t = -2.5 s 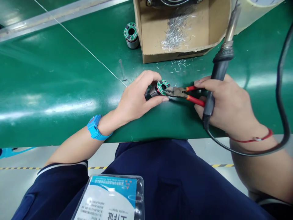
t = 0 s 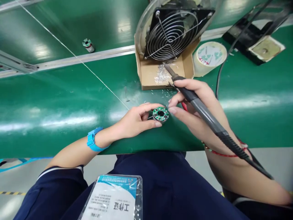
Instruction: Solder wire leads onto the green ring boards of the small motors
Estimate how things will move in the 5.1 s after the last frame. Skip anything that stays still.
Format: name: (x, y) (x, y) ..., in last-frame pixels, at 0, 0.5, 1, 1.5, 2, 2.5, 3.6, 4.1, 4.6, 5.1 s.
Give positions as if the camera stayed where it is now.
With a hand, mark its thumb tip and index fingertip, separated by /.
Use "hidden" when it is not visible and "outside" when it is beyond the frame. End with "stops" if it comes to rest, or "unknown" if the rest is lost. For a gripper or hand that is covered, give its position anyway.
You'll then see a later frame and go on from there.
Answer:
soldering iron: (201, 110) (185, 112) (189, 110) (184, 113) (183, 115) (184, 115) (189, 112) (178, 113) (161, 105) (159, 106)
small motor with green ring board: (160, 115) (160, 118) (162, 119) (162, 121) (161, 121) (160, 121) (159, 118) (152, 106) (155, 101) (150, 101)
small motor with green ring board: (133, 34) (133, 34) (133, 34) (133, 34) (133, 34) (133, 34) (133, 34) (133, 34) (61, 43) (104, 68)
left hand: (162, 125)/(165, 110) (162, 129)/(167, 113) (162, 129)/(167, 114) (162, 131)/(169, 115) (159, 130)/(167, 117) (159, 132)/(165, 118) (160, 129)/(163, 114) (153, 109)/(154, 101) (81, 45)/(68, 37) (107, 72)/(105, 61)
right hand: (168, 109)/(172, 84) (162, 111)/(158, 95) (164, 111)/(165, 91) (165, 112)/(161, 100) (164, 114)/(159, 102) (165, 114)/(160, 100) (167, 112)/(169, 94) (155, 112)/(159, 95) (158, 105)/(152, 99) (155, 105)/(151, 97)

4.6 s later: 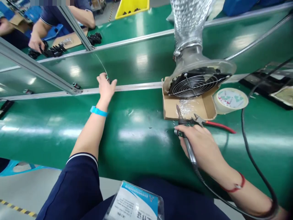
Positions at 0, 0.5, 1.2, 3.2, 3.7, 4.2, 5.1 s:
soldering iron: (186, 137) (184, 138) (225, 151) (229, 150) hidden hidden (226, 142)
red-handled cutting pliers: (207, 123) (207, 123) (207, 123) (207, 123) (207, 123) (207, 123) (201, 144)
small motor with green ring board: (179, 132) (175, 132) (181, 132) (181, 132) (181, 133) (181, 134) (185, 139)
small motor with green ring board: (108, 79) (133, 97) (141, 105) stops
thin silver solder wire: (101, 62) (101, 62) (101, 62) (132, 103) (137, 106) (117, 83) (117, 83)
left hand: (119, 80)/(112, 75) (134, 99)/(133, 91) (171, 137)/(175, 117) (175, 132)/(178, 128) (179, 136)/(182, 127) (177, 138)/(184, 128) (183, 142)/(180, 131)
right hand: (182, 136)/(176, 130) (180, 137)/(176, 128) (201, 143)/(203, 126) (216, 145)/(213, 138) unknown

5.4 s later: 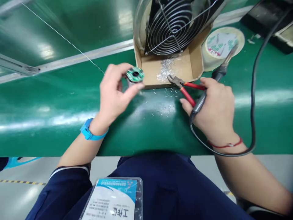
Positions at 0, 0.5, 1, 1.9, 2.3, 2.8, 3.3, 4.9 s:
soldering iron: (212, 84) (216, 88) (220, 93) (204, 110) (198, 109) (192, 111) (174, 106) (207, 120)
small motor with green ring board: (135, 76) (93, 35) (71, 31) (71, 31) (71, 31) (71, 31) (71, 31) hidden
small motor with green ring board: (112, 75) (112, 75) (113, 85) (162, 116) (162, 118) (161, 119) (159, 109) (160, 104)
thin silver solder wire: (66, 40) (66, 40) (66, 40) (66, 40) (66, 40) (66, 40) (66, 40) (104, 77)
left hand: (143, 86)/(132, 70) (103, 42)/(96, 34) (115, 93)/(117, 77) (176, 132)/(168, 112) (177, 136)/(166, 115) (179, 134)/(165, 117) (155, 114)/(157, 106) (159, 107)/(165, 99)

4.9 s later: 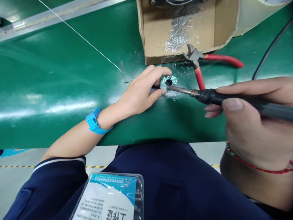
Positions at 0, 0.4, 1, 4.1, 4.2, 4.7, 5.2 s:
soldering iron: (238, 102) (280, 54) (244, 66) hidden hidden (251, 58) (269, 91)
red-handled cutting pliers: (202, 62) (202, 62) (206, 85) (206, 61) stops
small motor with green ring board: hidden hidden hidden hidden outside (92, 45) (145, 88)
thin silver solder wire: (87, 42) outside stops
left hand: (165, 89)/(173, 77) (162, 93)/(173, 75) (169, 97)/(169, 83) outside outside (105, 53)/(100, 45) (150, 96)/(153, 78)
right hand: (216, 98)/(213, 88) (250, 61)/(259, 28) (204, 97)/(210, 75) unknown

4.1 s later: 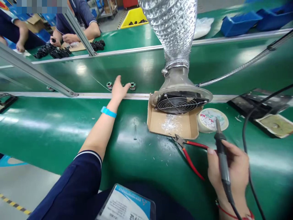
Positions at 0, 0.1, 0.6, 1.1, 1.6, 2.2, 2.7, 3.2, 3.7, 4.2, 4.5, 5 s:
soldering iron: hidden hidden (218, 152) (210, 184) (191, 174) (188, 169) (181, 172) (180, 173) (185, 178) (182, 171) (181, 166) (182, 166)
small motor with green ring board: (109, 86) (112, 90) (125, 114) (149, 147) (164, 169) (165, 169) (163, 170) (163, 172) (164, 172) (163, 168) (162, 164) (155, 151)
left hand: (127, 85)/(120, 76) (116, 84)/(109, 75) (130, 116)/(128, 111) (151, 155)/(154, 142) (167, 183)/(170, 161) (167, 183)/(170, 163) (166, 186)/(170, 164) (164, 184)/(170, 165) (167, 185)/(171, 163) (168, 182)/(171, 161) (167, 176)/(170, 157) (161, 161)/(156, 148)

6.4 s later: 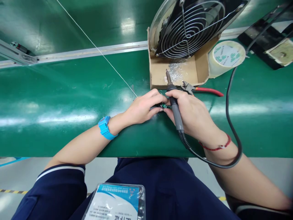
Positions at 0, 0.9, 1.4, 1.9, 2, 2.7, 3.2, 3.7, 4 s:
soldering iron: (175, 109) (173, 109) (186, 113) (216, 110) (209, 108) (178, 105) (219, 121) (216, 126) (212, 124)
small motor with green ring board: (164, 104) (163, 102) (159, 100) (171, 115) (172, 115) (168, 103) stops
thin silver solder wire: (97, 49) (97, 49) (97, 49) (97, 49) (97, 49) (97, 49) (131, 45) (125, 56) (125, 67)
left hand: (161, 108)/(166, 105) (160, 108)/(163, 103) (159, 106)/(161, 95) (169, 124)/(177, 109) (168, 124)/(177, 110) (155, 108)/(155, 95) (152, 98)/(157, 87) (153, 101)/(163, 95) (156, 102)/(163, 100)
right hand: (166, 109)/(163, 95) (166, 108)/(164, 95) (172, 105)/(173, 92) (180, 106)/(193, 84) (178, 108)/(189, 85) (164, 108)/(167, 92) (192, 114)/(197, 102) (193, 119)/(195, 113) (192, 119)/(196, 111)

